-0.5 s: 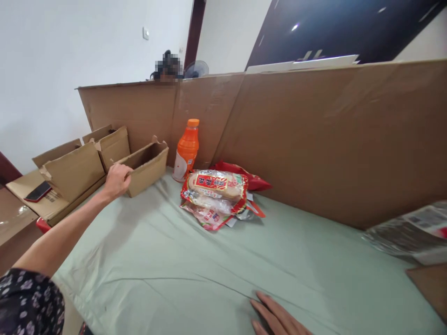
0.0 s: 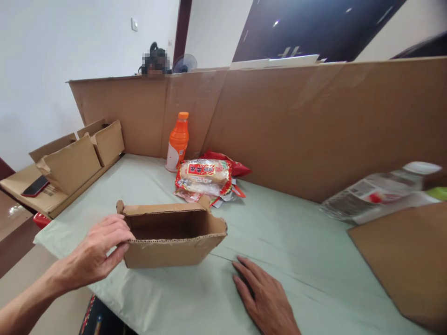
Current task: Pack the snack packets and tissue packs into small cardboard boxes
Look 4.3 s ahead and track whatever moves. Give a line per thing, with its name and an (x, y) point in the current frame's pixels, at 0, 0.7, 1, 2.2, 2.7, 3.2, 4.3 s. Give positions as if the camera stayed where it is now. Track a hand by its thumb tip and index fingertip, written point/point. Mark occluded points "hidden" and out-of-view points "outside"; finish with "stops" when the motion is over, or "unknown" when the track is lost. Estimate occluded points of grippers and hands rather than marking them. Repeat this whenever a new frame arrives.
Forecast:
narrow cardboard box: (170, 236) (173, 244) (175, 242) (168, 239) (168, 241) (162, 243) (176, 248)
clear printed noodle packet: (204, 174) (204, 174) (204, 174) (236, 236) (233, 225) hidden (154, 247)
left hand: (125, 240)/(135, 246) (122, 253)/(135, 264) (124, 253)/(135, 263) (126, 261)/(140, 268) (121, 264)/(137, 267) (121, 265)/(138, 268) (123, 264)/(139, 262)
right hand: (235, 277)/(231, 264) (214, 275)/(203, 264) (225, 238)/(217, 230) (243, 223)/(241, 223) (254, 220)/(249, 222) unknown

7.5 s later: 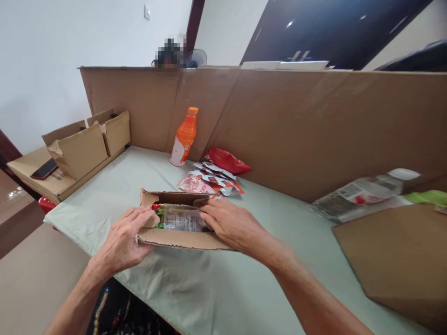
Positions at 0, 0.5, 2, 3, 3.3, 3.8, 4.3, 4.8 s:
left hand: (146, 238)/(159, 216) (148, 222)/(150, 204) (148, 215)/(153, 206) (145, 212)/(149, 203) (145, 212)/(149, 202) stops
right hand: (201, 211)/(202, 220) (217, 199)/(204, 197) (211, 214)/(200, 205) (208, 210)/(202, 199) (208, 210)/(200, 199) (207, 208)/(200, 204) stops

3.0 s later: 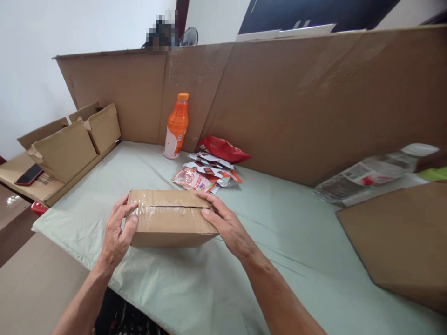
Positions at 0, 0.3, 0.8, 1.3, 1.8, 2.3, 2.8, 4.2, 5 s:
narrow cardboard box: (171, 218) (171, 218) (170, 219) (171, 219) (172, 218) (171, 219) (169, 221) (165, 230) (293, 282)
left hand: (133, 216)/(138, 206) (134, 216)/(138, 205) (133, 216)/(136, 205) (134, 216)/(136, 205) (134, 216)/(135, 204) (134, 216)/(132, 204) (131, 219)/(130, 203) (121, 243)/(123, 217) (222, 251)/(229, 222)
right hand: (201, 209)/(195, 196) (201, 209)/(193, 197) (200, 207)/(194, 201) (201, 205)/(194, 201) (203, 203)/(196, 202) (203, 204)/(196, 203) (202, 207)/(198, 206) (204, 226)/(193, 213) outside/(356, 303)

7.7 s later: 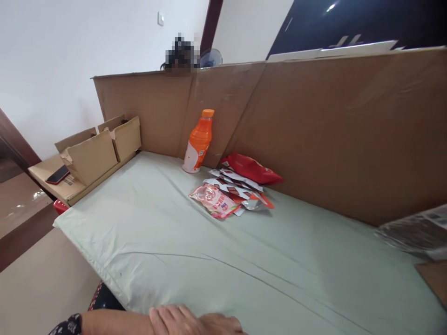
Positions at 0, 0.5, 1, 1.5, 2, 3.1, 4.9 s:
wide cardboard box: (87, 156) (87, 156) (94, 156) (179, 215) (201, 229) (196, 234) hidden
red snack bag: (251, 169) (251, 169) (251, 169) (251, 169) (251, 169) (251, 169) (287, 216)
left hand: (219, 312)/(222, 312) (128, 185)/(131, 172) (88, 154)/(89, 144) (145, 220)/(155, 225) (166, 253)/(181, 259) (144, 237)/(158, 240) unknown
right hand: (137, 316)/(143, 309) (201, 291)/(197, 274) (206, 288)/(198, 275) (213, 276)/(206, 268) (229, 274)/(221, 258) (234, 267)/(222, 267) (305, 219)/(297, 220)

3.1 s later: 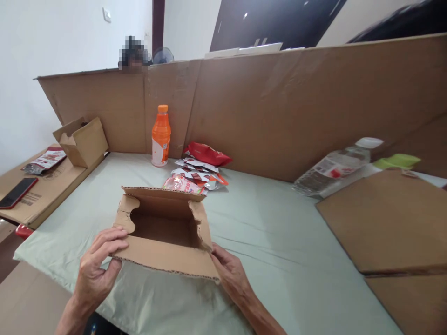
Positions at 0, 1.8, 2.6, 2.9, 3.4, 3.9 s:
wide cardboard box: (165, 231) hidden (179, 252) (180, 241) (175, 241) (182, 265)
red snack bag: (208, 154) (236, 192) (297, 211) (272, 183) (177, 244) (181, 262)
right hand: (204, 250)/(196, 253) (248, 193)/(244, 195) (314, 221)/(306, 218) (260, 212)/(266, 207) (205, 236)/(199, 244) (190, 252)/(188, 263)

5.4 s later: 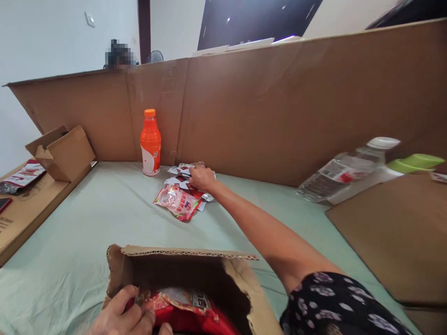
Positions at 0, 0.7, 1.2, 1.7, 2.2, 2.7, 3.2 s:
wide cardboard box: hidden (199, 323) (191, 332) (195, 323) (195, 317) (188, 308) (187, 311)
white and maroon packet: (190, 172) (328, 192) (161, 305) (163, 282) (162, 286) (185, 281) (181, 284)
white and maroon packet: hidden (183, 203) (183, 203) (183, 203) (183, 203) (181, 182) (211, 150)
right hand: (186, 179)/(189, 174) (290, 206)/(289, 193) (218, 296)/(195, 294) (205, 287)/(191, 284) (192, 294)/(180, 293) (191, 187)/(187, 186) (226, 158)/(229, 168)

